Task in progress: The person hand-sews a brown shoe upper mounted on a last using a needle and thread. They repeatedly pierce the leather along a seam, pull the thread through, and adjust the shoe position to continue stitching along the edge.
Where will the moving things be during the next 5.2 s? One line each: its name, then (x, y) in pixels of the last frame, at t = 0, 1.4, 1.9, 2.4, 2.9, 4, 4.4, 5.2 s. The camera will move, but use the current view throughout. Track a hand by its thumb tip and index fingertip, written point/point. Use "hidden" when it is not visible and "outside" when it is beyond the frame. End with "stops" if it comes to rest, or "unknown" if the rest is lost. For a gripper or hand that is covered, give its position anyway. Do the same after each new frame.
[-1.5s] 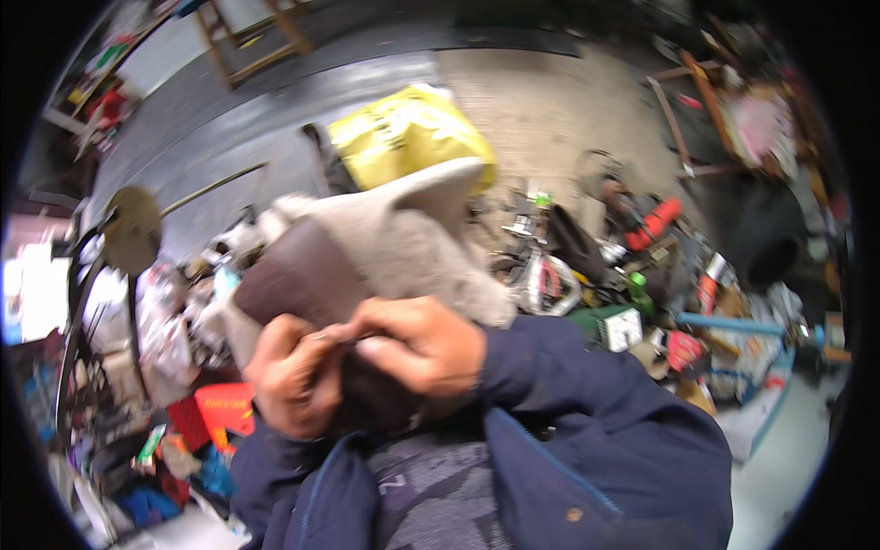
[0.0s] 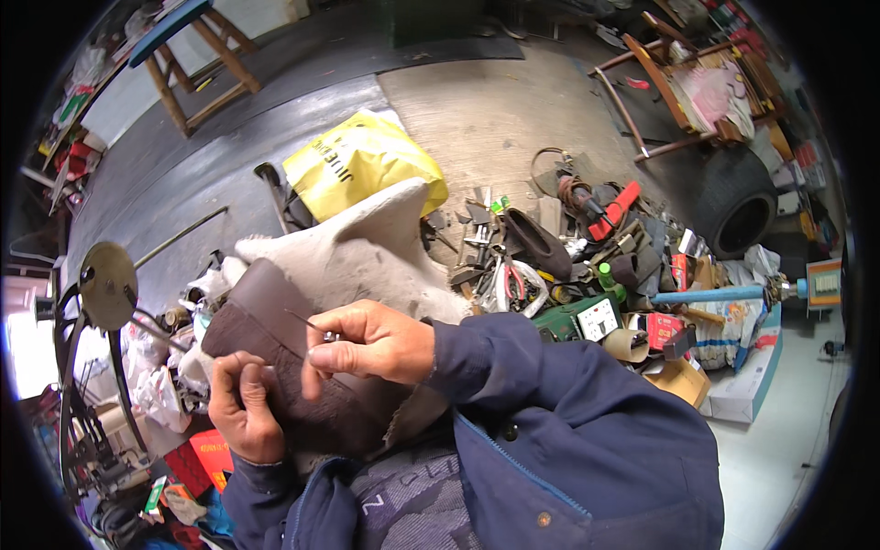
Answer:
stitching awl: (327, 334) (350, 370) (351, 363) (367, 345) hidden (328, 369) (341, 377) (351, 366)
thin dark thread: (282, 364) (316, 371) (314, 360) hidden hidden hidden hidden hidden
left hand: (247, 363)/(254, 365) (155, 432)/(157, 431) (269, 393)/(272, 371) (295, 394)/(298, 369) (327, 383)/(313, 336) (316, 377)/(315, 352) (316, 375)/(313, 346) (318, 376)/(313, 342)
right hand: (314, 359)/(326, 369) (336, 383)/(358, 368) (335, 377)/(355, 364) (344, 361)/(360, 351) (431, 320)/(392, 300) (382, 404)/(333, 371) (391, 420)/(345, 382) (402, 379)/(358, 362)

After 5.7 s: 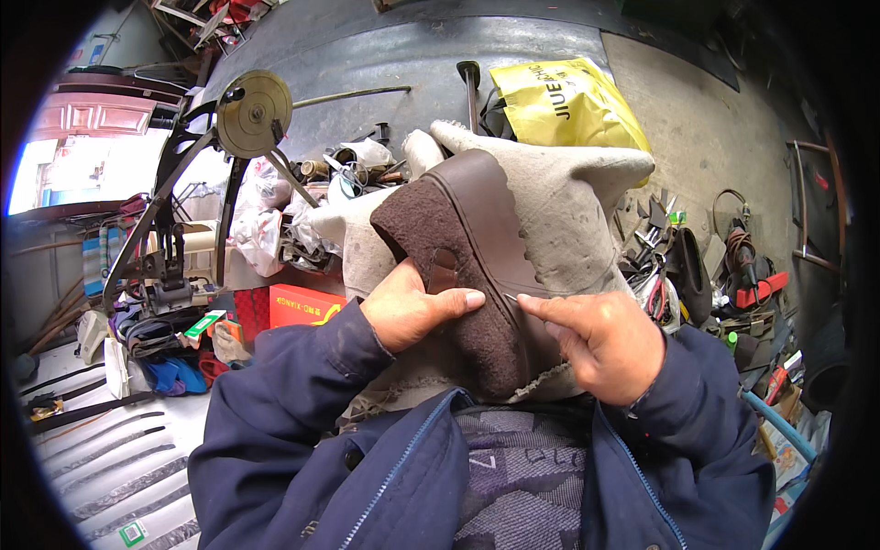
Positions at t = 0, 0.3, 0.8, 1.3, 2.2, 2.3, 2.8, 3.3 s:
right hand: (564, 331)/(528, 298) (572, 336)/(533, 304) (559, 340)/(527, 302) (558, 331)/(526, 293) (569, 342)/(529, 304) (572, 335)/(531, 300) (555, 294)/(518, 289) (554, 298)/(523, 294)

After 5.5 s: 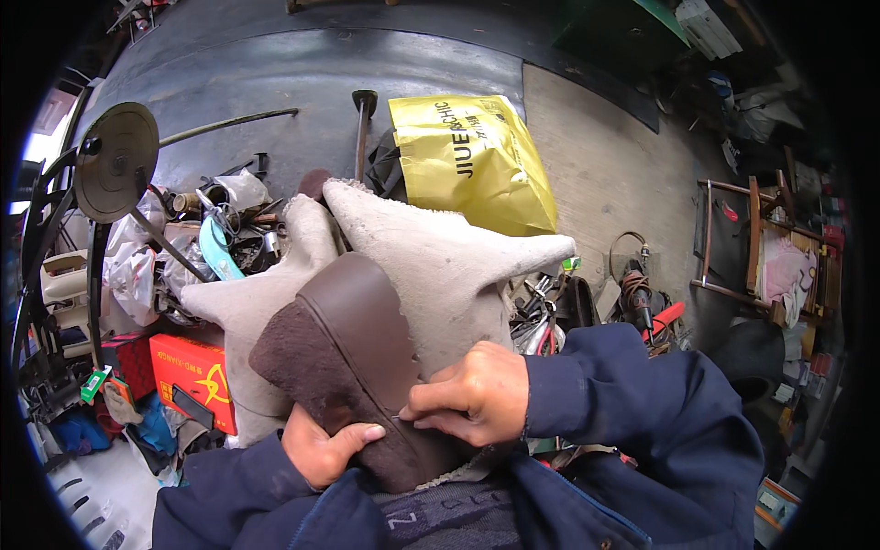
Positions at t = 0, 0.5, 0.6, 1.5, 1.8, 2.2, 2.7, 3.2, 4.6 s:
brown fuzzy shoe: (352, 368) (352, 371) (352, 371) (362, 382) (361, 384) (360, 392) stops
stitching awl: (404, 415) (403, 414) (403, 414) (431, 403) (430, 405) (422, 406) (420, 409) (429, 406) (499, 453)
thin dark thread: hidden hidden hidden (294, 415) hidden hidden hidden hidden (414, 402)
left hand: (381, 431)/(372, 371) (382, 428)/(372, 373) (385, 427)/(377, 373) (253, 429)/(260, 434) (264, 416)/(280, 414) (366, 453)/(335, 428) (364, 453)/(342, 430) (363, 447)/(351, 431) (377, 442)/(377, 391)
right hand: (430, 427)/(422, 414) (422, 425)/(417, 410) (421, 423)/(417, 407) (433, 417)/(425, 401) (430, 420)/(427, 400) (425, 414)/(429, 397) (423, 420)/(427, 399) (416, 435)/(432, 395) (481, 474)/(469, 464)

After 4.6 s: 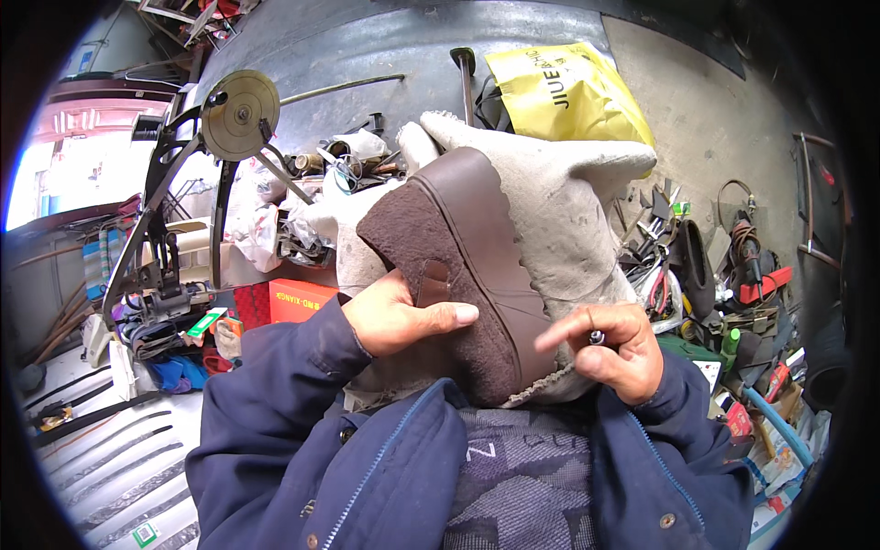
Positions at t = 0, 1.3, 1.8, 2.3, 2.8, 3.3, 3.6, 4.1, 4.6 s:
stitching awl: (595, 337) (550, 294) (551, 286) (548, 289) (541, 306) (539, 323) (521, 288) (627, 256) (593, 290)
thin dark thread: (520, 305) (516, 284) (516, 294) (511, 294) (511, 292) (490, 282) (492, 283) (498, 283) (510, 299)
left hand: (473, 313)/(481, 277) (450, 292)/(461, 286) (302, 259)/(326, 291) (357, 303)/(355, 310) (480, 322)/(497, 309) (472, 298)/(474, 290) (469, 297)/(472, 289) (472, 288)/(471, 281) (367, 241)/(400, 239)
right hand: (574, 355)/(565, 354) (507, 322)/(543, 308) (508, 323)/(539, 290) (522, 317)/(538, 286) (533, 316)/(523, 310) (549, 331)/(540, 323) (536, 304)/(536, 291) (578, 267)/(566, 250) (562, 303)/(565, 317)

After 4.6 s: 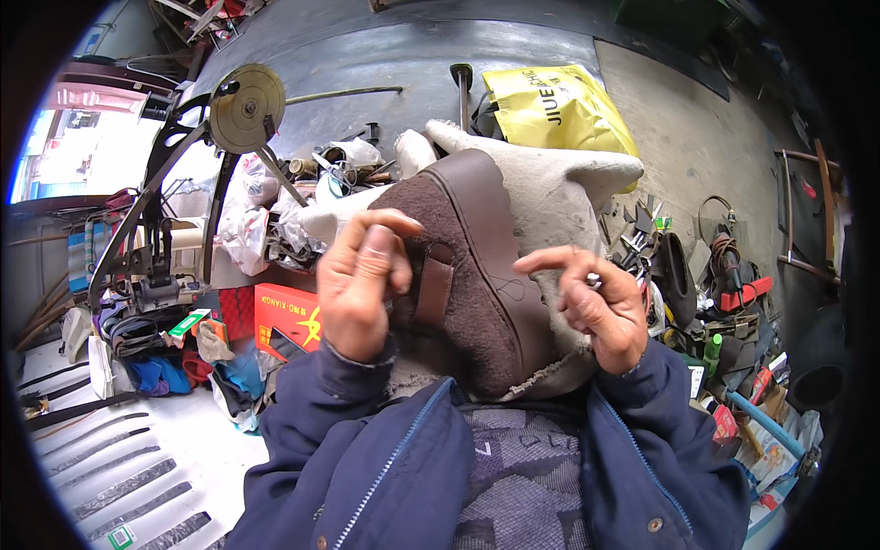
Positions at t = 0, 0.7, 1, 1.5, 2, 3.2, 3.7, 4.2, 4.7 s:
stitching awl: (591, 279) (541, 315) (537, 323) (533, 321) (544, 306) (526, 316) (522, 317) (517, 305) (519, 308)
thin dark thread: (513, 290) (355, 273) (359, 291) (359, 301) hidden hidden hidden hidden hidden
left hand: (381, 227)/(411, 228) (201, 220)/(215, 211) (206, 231)/(219, 223) (221, 247)/(235, 242) (236, 271)/(230, 260) (490, 315)/(481, 273) stops
right hand: (563, 291)/(565, 307) (503, 323)/(530, 323) (505, 317)/(532, 322) (511, 315)/(531, 318) (510, 310)/(529, 315) (556, 349)/(534, 311) (559, 352)/(527, 316) (558, 304)/(525, 303) (554, 313)/(526, 304)

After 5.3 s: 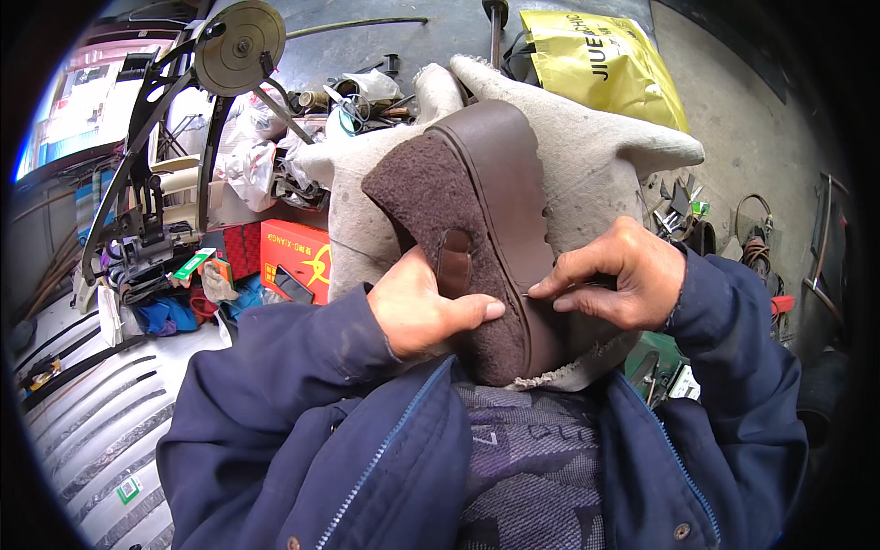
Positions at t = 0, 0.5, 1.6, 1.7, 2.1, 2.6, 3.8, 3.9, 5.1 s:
left hand: (499, 312)/(501, 240) (490, 313)/(493, 241) (499, 305)/(505, 263) (467, 301)/(473, 265) (360, 256)/(358, 263) (454, 288)/(444, 275) (394, 245)/(406, 252) (370, 229)/(381, 233) (368, 216)/(390, 225)
right hand: (571, 304)/(543, 293) (558, 314)/(543, 301) (555, 305)/(555, 292) (554, 305)/(555, 292) (547, 309)/(548, 289) (554, 311)/(555, 295) (546, 306)/(552, 289) (547, 305)/(553, 289) (548, 314)/(551, 296)

